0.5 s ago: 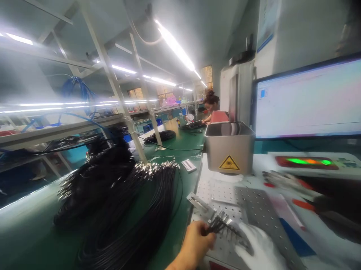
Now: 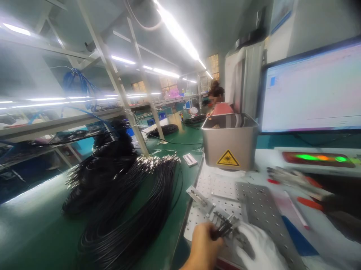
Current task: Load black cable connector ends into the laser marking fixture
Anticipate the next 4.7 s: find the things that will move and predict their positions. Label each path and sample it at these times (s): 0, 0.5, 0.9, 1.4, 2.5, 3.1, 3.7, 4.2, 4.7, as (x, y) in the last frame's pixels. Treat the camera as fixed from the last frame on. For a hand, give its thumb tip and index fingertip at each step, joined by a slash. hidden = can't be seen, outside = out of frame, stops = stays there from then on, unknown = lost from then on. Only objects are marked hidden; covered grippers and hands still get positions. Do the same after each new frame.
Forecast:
small bunch of black cables with metal connectors: (220, 230) (224, 237) (222, 237) (222, 237) (223, 237) (218, 231) (220, 223) stops
left hand: (218, 244)/(215, 241) (222, 254)/(218, 251) (222, 253)/(217, 249) (222, 249)/(217, 249) (218, 246)/(218, 249) (219, 242)/(214, 248) (214, 234)/(215, 235) (213, 228)/(214, 232) (216, 229)/(216, 233)
right hand: (244, 242)/(240, 228) (244, 246)/(239, 235) (243, 245)/(235, 234) (243, 243)/(234, 234) (243, 242)/(234, 234) (242, 242)/(229, 230) (241, 242)/(229, 230) (242, 242)/(229, 232) (244, 240)/(231, 232)

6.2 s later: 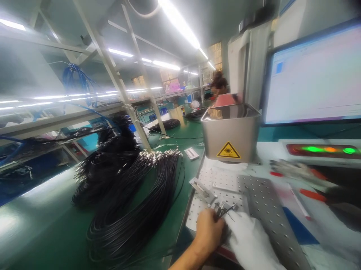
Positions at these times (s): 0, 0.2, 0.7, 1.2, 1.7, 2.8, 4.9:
small bunch of black cables with metal connectors: (221, 214) (219, 215) (218, 225) (218, 226) (214, 225) (216, 221) (218, 225)
left hand: (220, 222)/(217, 225) (215, 212)/(212, 220) (208, 225)/(211, 231) (207, 228)/(210, 230) (206, 229)/(207, 230) (208, 222)/(212, 220) (211, 218)/(216, 226)
right hand: (239, 233)/(226, 217) (241, 233)/(225, 218) (241, 233)/(225, 218) (239, 230)/(224, 215) (238, 220)/(221, 214) (236, 220)/(220, 212) (226, 214)/(216, 209)

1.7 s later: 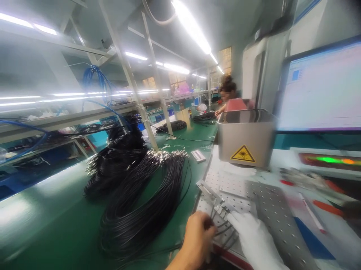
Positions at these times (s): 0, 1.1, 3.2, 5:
left hand: (213, 230)/(214, 231) (215, 224)/(218, 222) (218, 219)/(223, 228) (224, 226)/(223, 226)
right hand: (245, 224)/(228, 217) (244, 225)/(226, 215) (233, 218)/(222, 212) (218, 200)/(223, 198)

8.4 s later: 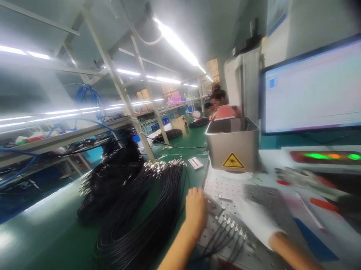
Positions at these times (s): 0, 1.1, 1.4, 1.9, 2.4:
small bunch of black cables with metal connectors: (225, 240) (227, 237) (230, 235) (229, 236) (224, 234)
hinged metal fixture clamp lid: (209, 204) (232, 222) (231, 219) stops
left hand: (204, 200)/(203, 196) (229, 258)/(230, 254) (233, 246)/(231, 242) (234, 246)/(231, 239) (231, 250)/(232, 246)
right hand: (239, 205)/(237, 209) (253, 244)/(244, 227) (254, 244)/(240, 228) (254, 245)/(240, 228) (254, 245)/(238, 226)

